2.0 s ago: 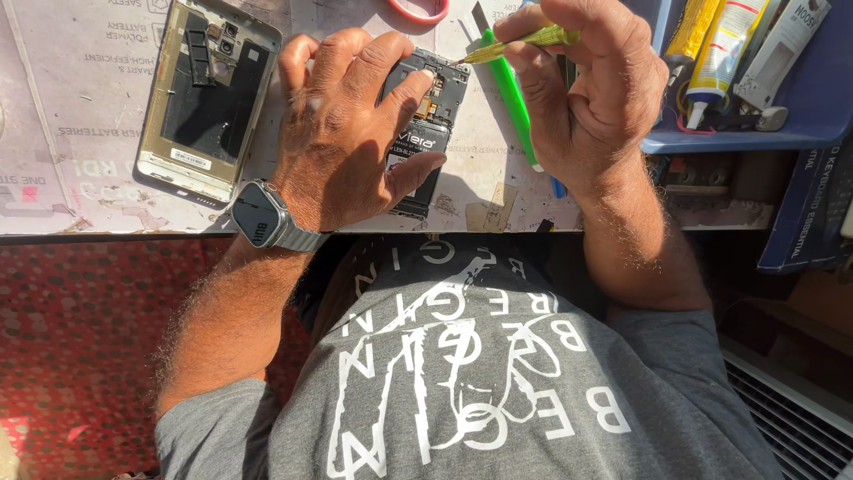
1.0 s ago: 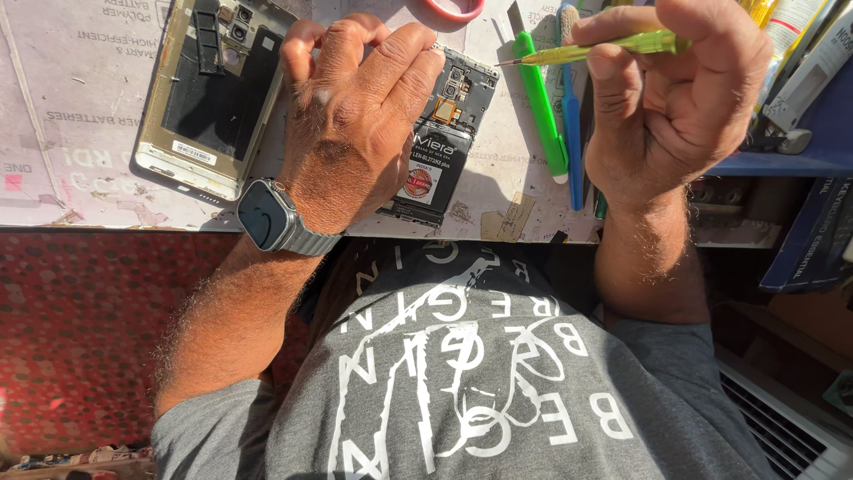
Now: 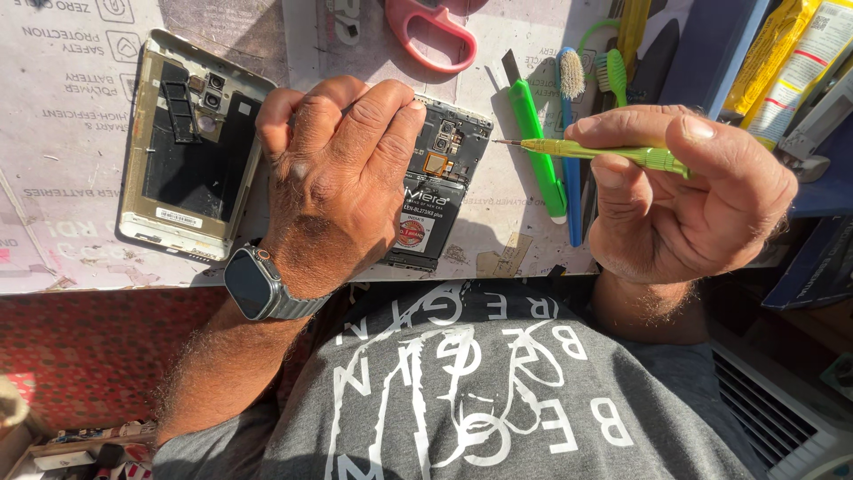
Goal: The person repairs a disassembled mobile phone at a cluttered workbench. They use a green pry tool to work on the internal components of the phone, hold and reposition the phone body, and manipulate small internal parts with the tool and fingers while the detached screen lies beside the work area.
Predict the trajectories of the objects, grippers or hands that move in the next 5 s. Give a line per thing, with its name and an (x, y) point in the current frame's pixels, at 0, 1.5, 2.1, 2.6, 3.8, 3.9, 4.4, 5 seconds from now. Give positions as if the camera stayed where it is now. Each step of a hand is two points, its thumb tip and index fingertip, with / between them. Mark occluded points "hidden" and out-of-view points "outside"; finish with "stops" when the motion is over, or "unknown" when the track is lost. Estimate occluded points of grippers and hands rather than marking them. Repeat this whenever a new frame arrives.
yellow-green precision screwdriver: (596, 152) (562, 125) (562, 125) (563, 129) (570, 130) (572, 130) (575, 132) (586, 132)
opened phone body with battery: (431, 187) (423, 182) (415, 174) (413, 178) (413, 178) (413, 178) (413, 178) (433, 189)
left hand: (391, 154)/(410, 108) (384, 156)/(425, 126) (384, 137)/(403, 105) (354, 114)/(370, 76) (372, 106)/(386, 77) (355, 112)/(367, 73) (359, 120)/(380, 94) (399, 147)/(430, 130)
right hand: (616, 160)/(703, 124) (564, 124)/(626, 89) (571, 131)/(640, 98) (571, 137)/(645, 106) (583, 137)/(661, 112) (586, 135)/(663, 110) (590, 134)/(662, 108) (597, 134)/(668, 103)

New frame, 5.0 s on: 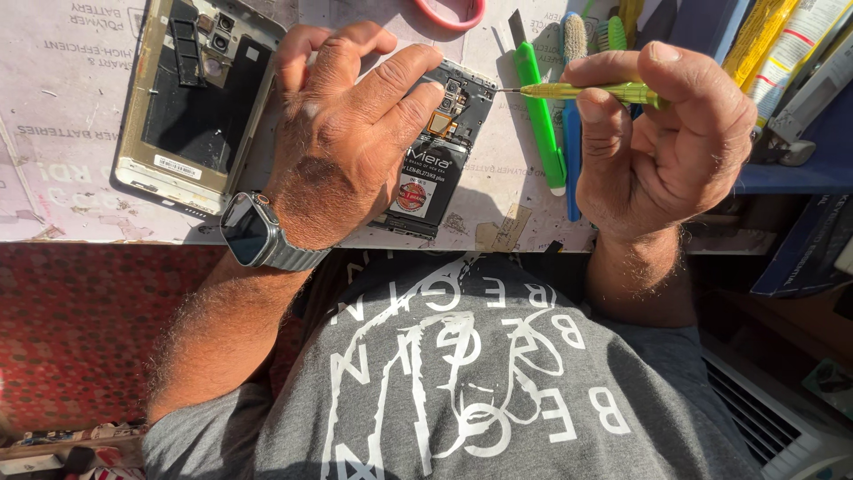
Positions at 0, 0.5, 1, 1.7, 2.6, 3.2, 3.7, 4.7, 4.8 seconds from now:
yellow-green precision screwdriver: (584, 92) (577, 95) (576, 92) (571, 88) (555, 97) (564, 90) (561, 93) (554, 97) (554, 97)
right hand: (593, 97)/(663, 57) (583, 98)/(648, 62) (579, 95)/(644, 57) (575, 94)/(636, 54) (558, 96)/(613, 59) (571, 94)/(633, 52) (570, 92)/(628, 56) (558, 98)/(613, 60) (558, 99)/(614, 60)

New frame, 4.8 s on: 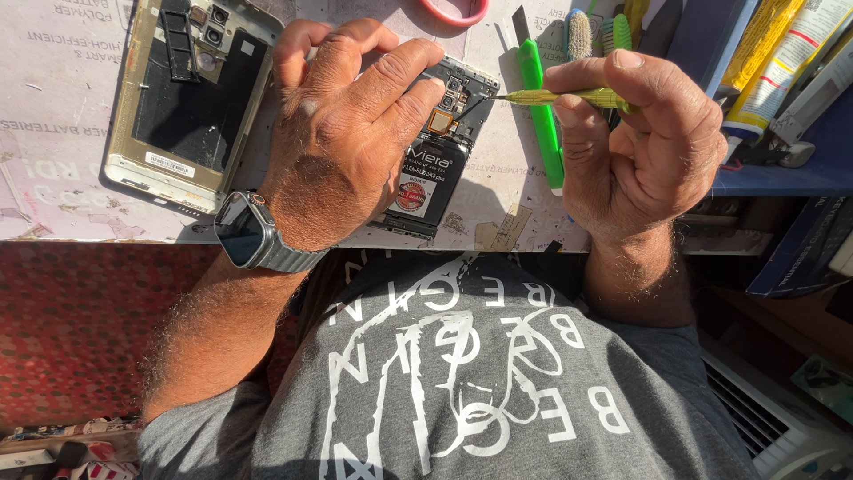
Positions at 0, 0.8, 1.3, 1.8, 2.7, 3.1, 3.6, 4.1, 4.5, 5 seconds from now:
yellow-green precision screwdriver: (561, 97) (554, 104) (548, 101) (534, 122) (509, 122) (527, 120) (493, 123) (490, 120) (516, 105) (523, 111)
opened phone body with battery: (433, 149) (430, 151) (430, 149) (432, 158) (417, 157) (416, 160) stops
left hand: (399, 107)/(426, 91) (396, 112)/(423, 93) (392, 109)/(425, 91) (400, 125)/(431, 89) (392, 104)/(413, 87) (379, 114)/(407, 94) (392, 119)/(406, 94) (390, 120)/(401, 93) (378, 115)/(401, 95) (374, 115)/(402, 91)
right hand: (566, 99)/(624, 60) (540, 99)/(584, 59) (535, 114)/(565, 73) (511, 119)/(539, 83) (513, 111)/(521, 78) (493, 118)/(528, 76) (495, 115)/(516, 76) (507, 108)/(514, 77) (499, 99)/(512, 68) (497, 104)/(510, 71)

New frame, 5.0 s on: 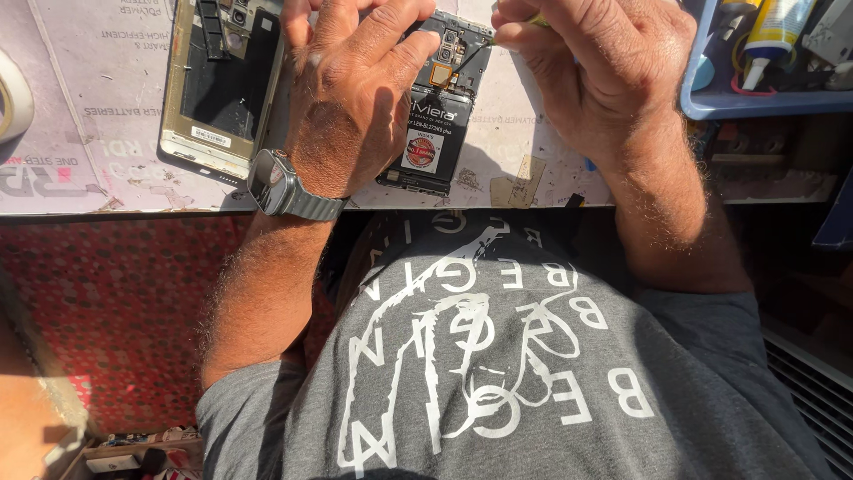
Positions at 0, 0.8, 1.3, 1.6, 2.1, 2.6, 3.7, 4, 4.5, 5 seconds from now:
yellow-green precision screwdriver: (530, 23) (530, 16) outside (274, 57) (259, 56) (257, 46) (431, 50) (418, 47) (420, 46) (470, 46)
opened phone body with battery: (436, 107) (452, 91) stops
left hand: (398, 62)/(425, 42) (428, 37)/(450, 16) (358, 15)/outside unknown
right hand: (507, 24)/outside (517, 3)/outside outside (268, 38)/(260, 34) (252, 33)/(247, 31) (255, 17)/(243, 22) (419, 39)/(423, 32) (415, 44)/(411, 40) (430, 14)/(422, 5) (511, 15)/(493, 6)

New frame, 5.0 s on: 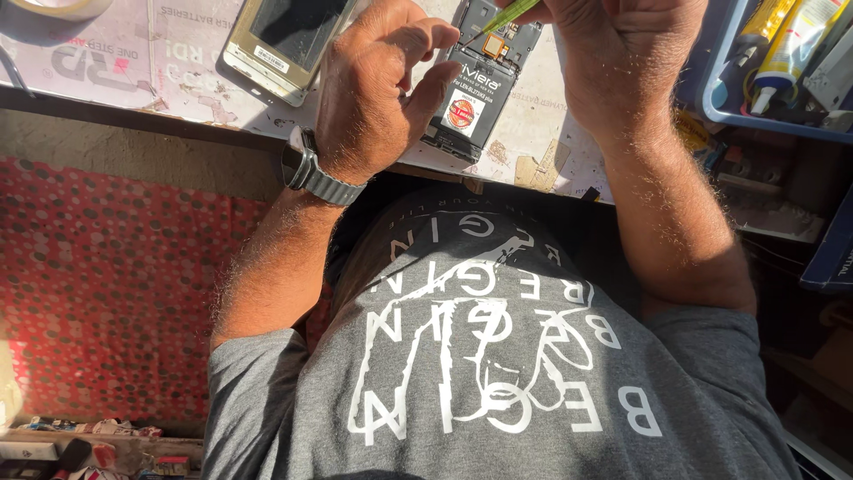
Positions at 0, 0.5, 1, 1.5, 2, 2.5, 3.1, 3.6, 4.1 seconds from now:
yellow-green precision screwdriver: (510, 13) (528, 9) (530, 9) (529, 9) outside outside outside outside outside
opened phone body with battery: (480, 75) (480, 75) (480, 75) (480, 75) (481, 72) (487, 84) stops
left hand: (459, 64)/(449, 41) (468, 63)/(462, 53) (469, 60)/(458, 58) (471, 51)/(454, 52) (485, 69)/(474, 28) (482, 85)/(473, 27) (500, 79)/(467, 5) (503, 74)/(464, 10) (494, 77)/(486, 13)

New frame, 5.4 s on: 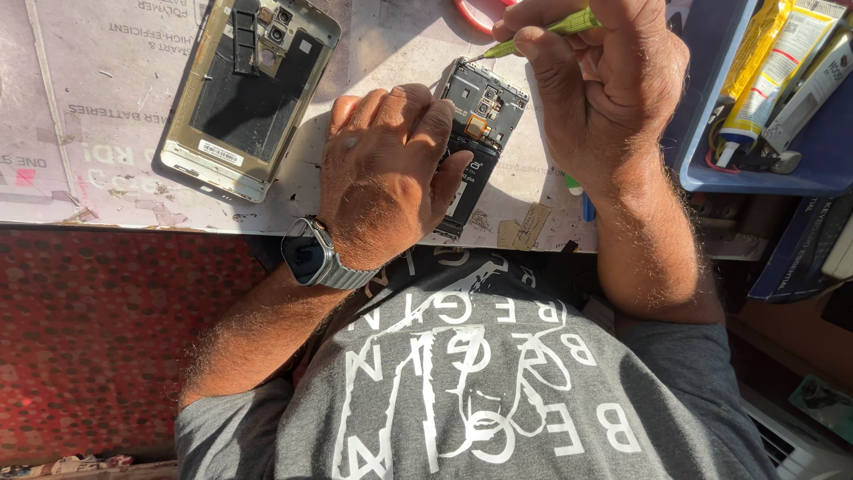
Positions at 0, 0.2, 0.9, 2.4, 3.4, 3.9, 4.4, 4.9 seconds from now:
yellow-green precision screwdriver: (536, 35) (533, 32) (513, 48) (505, 51) (497, 50) (494, 53) (496, 51) (491, 57)
left hand: (469, 152)/(447, 105) (467, 152)/(447, 106) (464, 155)/(440, 84) (473, 149)/(450, 109) (468, 153)/(445, 111) stops
right hand: (530, 28)/outside (518, 26)/outside (506, 52)/(522, 12) (505, 46)/(518, 7) (513, 37)/(502, 26) (497, 29)/(499, 14) (486, 23)/(497, 12) (476, 50)/(485, 36)

